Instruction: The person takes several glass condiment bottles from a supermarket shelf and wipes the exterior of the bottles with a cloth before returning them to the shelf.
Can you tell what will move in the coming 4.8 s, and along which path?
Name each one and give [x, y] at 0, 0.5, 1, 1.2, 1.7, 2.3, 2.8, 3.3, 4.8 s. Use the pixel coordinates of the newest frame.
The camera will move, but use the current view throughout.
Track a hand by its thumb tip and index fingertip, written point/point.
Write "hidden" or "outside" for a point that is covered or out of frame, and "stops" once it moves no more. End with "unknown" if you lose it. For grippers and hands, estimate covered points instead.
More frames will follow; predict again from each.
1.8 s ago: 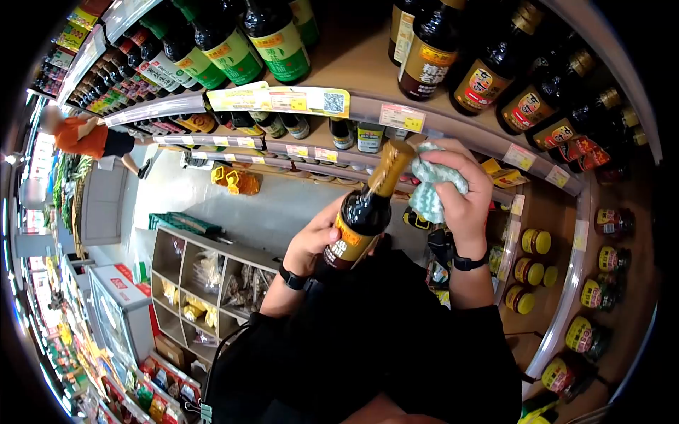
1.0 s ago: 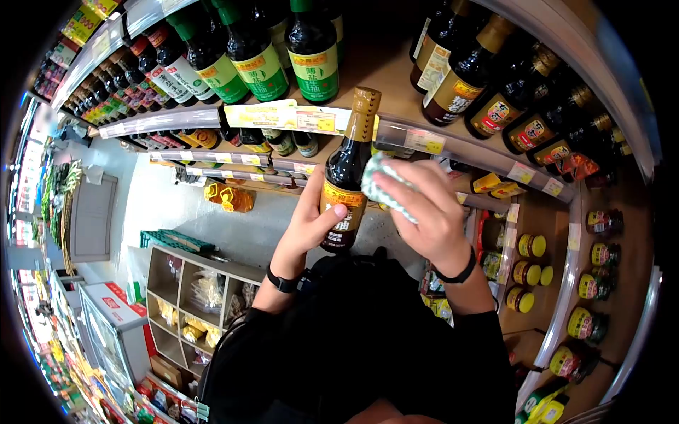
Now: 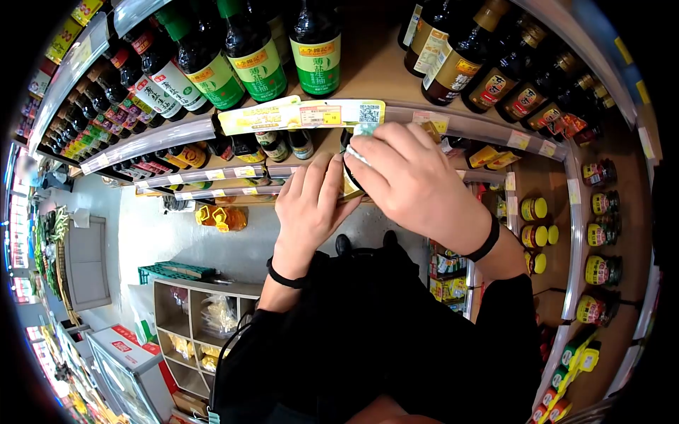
dark soy sauce bottle with gold cap: [355, 170] [348, 178] [330, 167] [328, 154] [334, 157] [335, 150] [348, 156] [324, 177] [282, 173]
green and white cloth: [361, 143] [450, 142] [368, 171] [347, 216] [326, 162] [335, 163] [332, 190] [383, 166] [381, 184]
left hand: [359, 189]/[338, 151] [363, 201]/[326, 155] [320, 188]/[327, 145] [312, 169]/[337, 142] [298, 165]/[325, 143] [355, 183]/[308, 145] [338, 183]/[316, 153] [312, 197]/[329, 163] [223, 200]/[281, 130]
right hand: [377, 176]/[365, 153] [465, 145]/[433, 119] [375, 171]/[354, 145] [355, 227]/[344, 218] [336, 183]/[322, 168] [347, 191]/[322, 176] [340, 217]/[327, 205] [398, 166]/[371, 153] [364, 202]/[360, 179]

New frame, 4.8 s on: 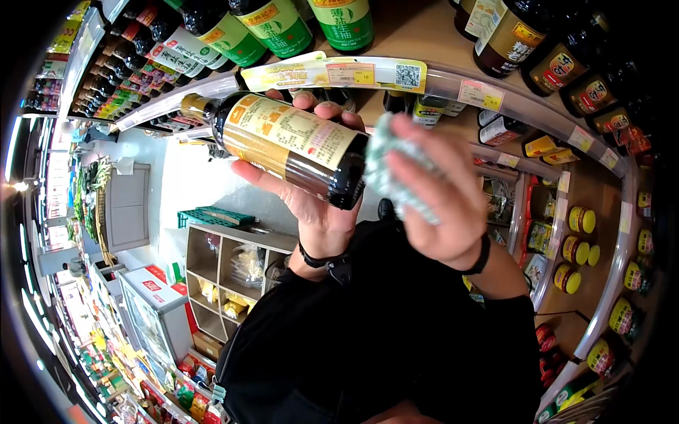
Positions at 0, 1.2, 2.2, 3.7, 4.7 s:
dark soy sauce bottle with gold cap: [284, 141] [370, 72] outside outside outside
green and white cloth: [395, 166] [469, 159] [520, 165] [520, 161] [560, 183]
left hand: [223, 168]/[281, 94] [422, 121]/[358, 41] outside [466, 25]/outside [522, 61]/outside
right hand: [374, 184]/[362, 159] [472, 174]/[469, 166] [518, 175]/[515, 165] [521, 172]/[517, 159] [561, 190]/[560, 170]

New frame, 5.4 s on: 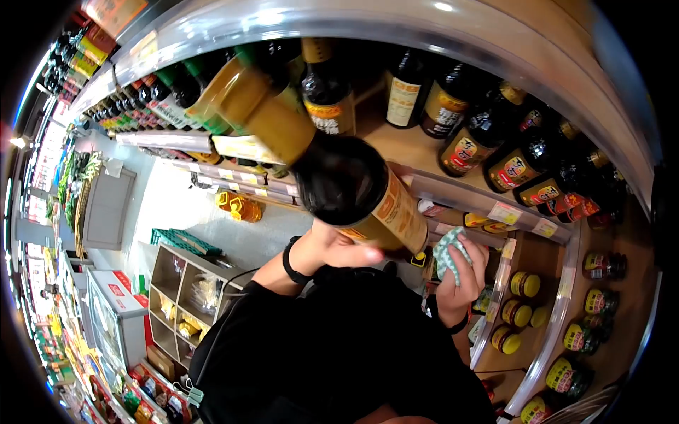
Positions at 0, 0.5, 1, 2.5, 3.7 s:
green and white cloth: [449, 252] [324, 215] [217, 222] [250, 237] [283, 252]
dark soy sauce bottle with gold cap: [350, 185] [269, 230] [237, 233] [244, 232] [250, 221]
left hand: [379, 258]/[391, 165] [257, 275]/[288, 219] [236, 269]/[245, 216] [225, 258]/[267, 220] [235, 243]/[249, 200]
right hand: [454, 256]/[449, 241] [349, 224]/[310, 195] [230, 230]/[208, 222] [262, 246]/[238, 235] [272, 254]/[285, 212]

